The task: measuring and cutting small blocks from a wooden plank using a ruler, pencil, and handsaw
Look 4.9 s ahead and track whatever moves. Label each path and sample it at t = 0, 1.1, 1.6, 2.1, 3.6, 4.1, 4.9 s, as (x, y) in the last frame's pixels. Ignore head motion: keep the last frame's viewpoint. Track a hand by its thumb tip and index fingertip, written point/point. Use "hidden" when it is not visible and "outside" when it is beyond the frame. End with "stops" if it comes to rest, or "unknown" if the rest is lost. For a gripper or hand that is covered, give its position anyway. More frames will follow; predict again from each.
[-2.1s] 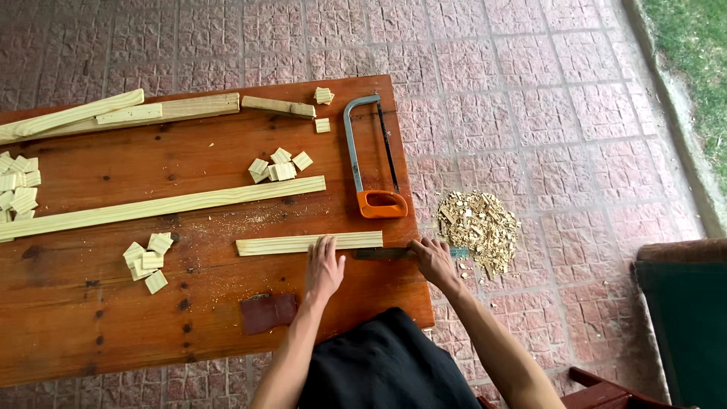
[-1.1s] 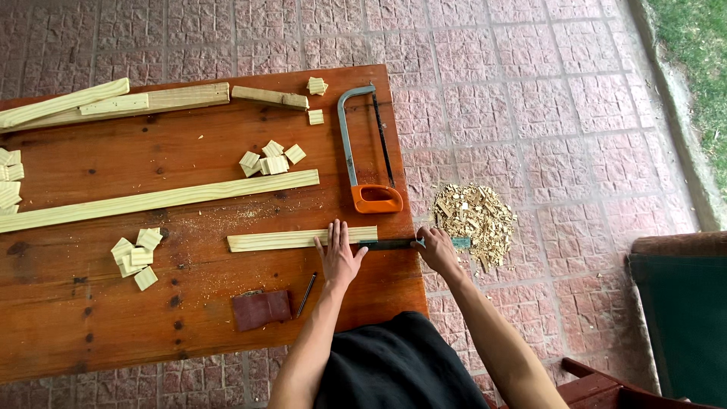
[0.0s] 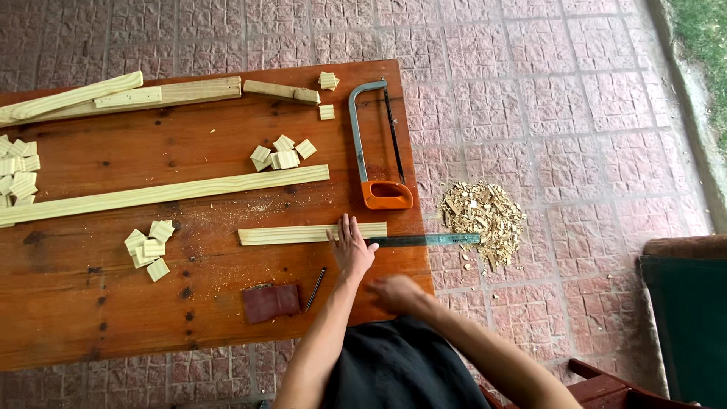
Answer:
teal ruler: (424, 240) (424, 239) (425, 238) (426, 238) (426, 241) (384, 252) (373, 254)
dark pencil: (316, 289) (411, 238) (395, 227) (389, 230) (441, 250) (391, 267) (395, 252)
right hand: (369, 303)/(368, 294) (408, 241)/(395, 231) (377, 228)/(379, 227) (374, 233)/(375, 231) (440, 245)/(441, 236) (393, 268)/(398, 268) (399, 251)/(394, 229)

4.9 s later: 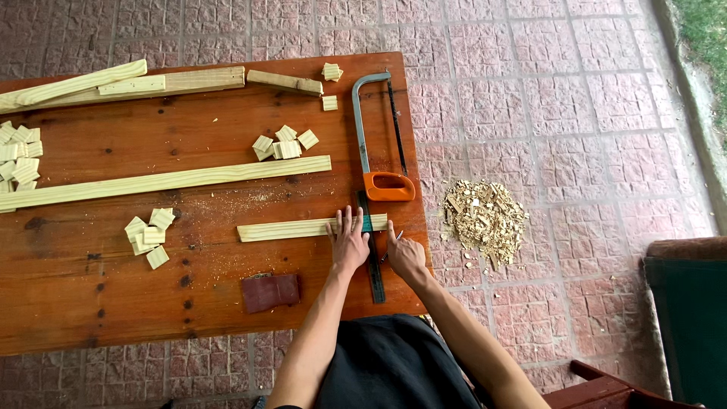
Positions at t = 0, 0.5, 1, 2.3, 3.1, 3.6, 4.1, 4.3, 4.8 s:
teal ruler: (371, 247) (366, 248) (367, 246) (368, 247) (368, 247) (368, 248) (366, 247) (361, 248) (341, 249)
dark pencil: (393, 244) (391, 240) (391, 240) (386, 219) (385, 221) (382, 225) (402, 249) (406, 255) (402, 246)
left hand: (367, 233)/(360, 208) (363, 234)/(361, 207) (363, 232)/(362, 207) (363, 234)/(362, 208) (364, 234)/(362, 208) (365, 235)/(362, 208) (361, 234)/(358, 208) (357, 239)/(353, 213) (340, 243)/(348, 218)
right hand: (397, 243)/(392, 222) (395, 241)/(388, 216) (394, 243)/(387, 215) (378, 218)/(379, 214) (376, 219)/(378, 216) (375, 222)/(378, 220) (393, 247)/(394, 244) (397, 252)/(393, 251) (396, 260)/(403, 254)

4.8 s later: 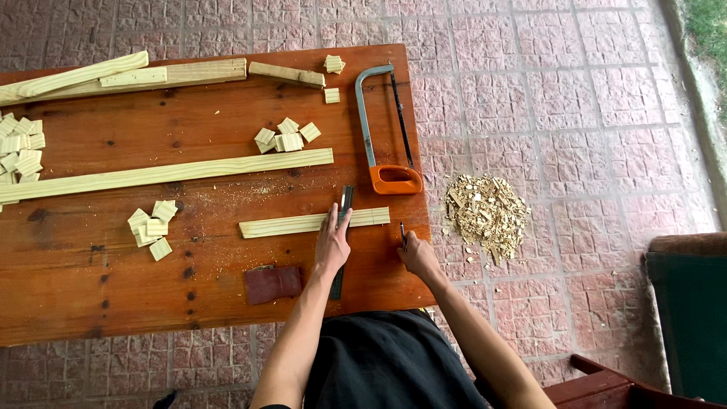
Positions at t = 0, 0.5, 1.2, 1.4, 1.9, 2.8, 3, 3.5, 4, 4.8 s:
short wooden plank: (314, 223) (314, 223) (314, 223) (314, 223) (314, 223) (358, 210) (369, 206) (377, 202) stops
teal ruler: (342, 242) (336, 243) (322, 240) (316, 240) (313, 249) (290, 247) stops
dark pencil: (403, 239) (376, 249) stops
hacksaw with orange handle: (386, 133) (386, 133) (386, 133) (386, 133) (391, 137) (470, 181) (469, 186) (460, 189) (452, 182) (439, 170)
left hand: (341, 235)/(349, 210) (333, 239)/(337, 210) (338, 229)/(330, 211) (342, 230)/(340, 209) (323, 234)/(311, 212) (369, 215)/(376, 199) (381, 214)/(395, 195) (416, 202)/(418, 188) stops
right hand: (397, 253)/(404, 247) (396, 232)/(400, 224) (385, 210)/(389, 200) (392, 200)/(386, 182) (405, 201)/(396, 191) (475, 211)/(473, 218) (478, 216)/(473, 223) (470, 215)/(467, 222) (458, 211)/(455, 220) (444, 194)/(445, 203)

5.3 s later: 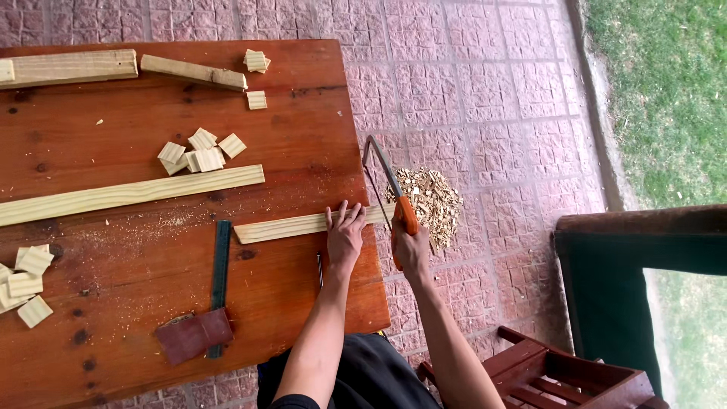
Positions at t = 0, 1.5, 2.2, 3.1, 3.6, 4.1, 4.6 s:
hacksaw with orange handle: (389, 199) (387, 203) (381, 193) (380, 194) (379, 189) stops
right hand: (396, 221)/(395, 232) (395, 213)/(394, 219) (389, 194)/(391, 204) (380, 194)/(386, 206) (376, 186)/(381, 198) (375, 184)/(380, 194) (380, 177)/(384, 186)

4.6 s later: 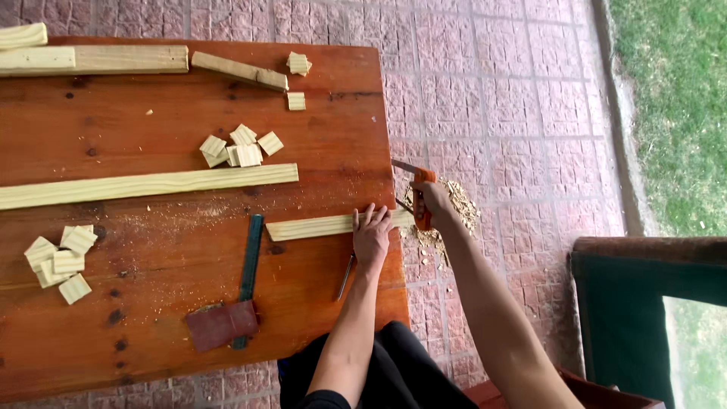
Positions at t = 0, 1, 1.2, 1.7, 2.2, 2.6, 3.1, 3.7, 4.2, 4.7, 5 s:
hacksaw with orange handle: (413, 192) (410, 193) (422, 200) (419, 197) (424, 201) (417, 193) (421, 198) (424, 204) (413, 199) (409, 197) (424, 205)
right hand: (413, 184)/(416, 193) (407, 200)/(408, 210) (419, 193)/(423, 200) (423, 185)/(417, 195) (430, 196)/(431, 207) (420, 183)/(417, 192) (420, 187)/(418, 199) (423, 196)/(423, 206) (416, 195)/(415, 205) (408, 186)/(409, 195) (429, 202)/(428, 217)

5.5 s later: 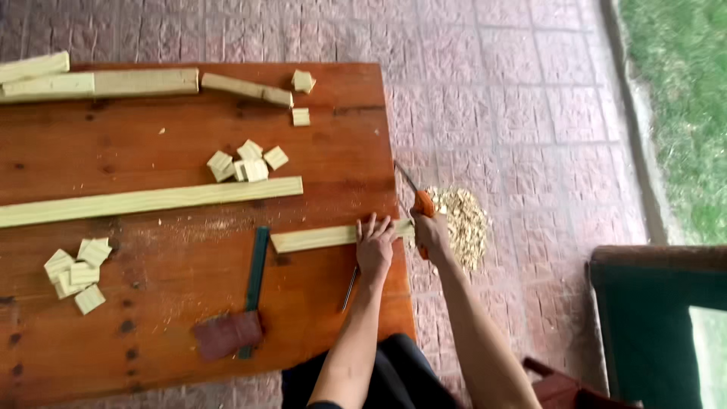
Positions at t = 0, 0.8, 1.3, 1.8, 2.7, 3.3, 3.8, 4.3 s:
hacksaw with orange handle: (415, 207) (418, 213) (419, 202) (423, 218) (411, 207) (418, 208) (428, 218) (432, 224)
right hand: (416, 217)/(416, 224) (419, 218)/(421, 231) (422, 205)/(423, 211) (421, 217)/(428, 230) (407, 206)/(411, 216) (420, 208)/(424, 216) (430, 218)/(436, 235) (440, 213)/(444, 217)

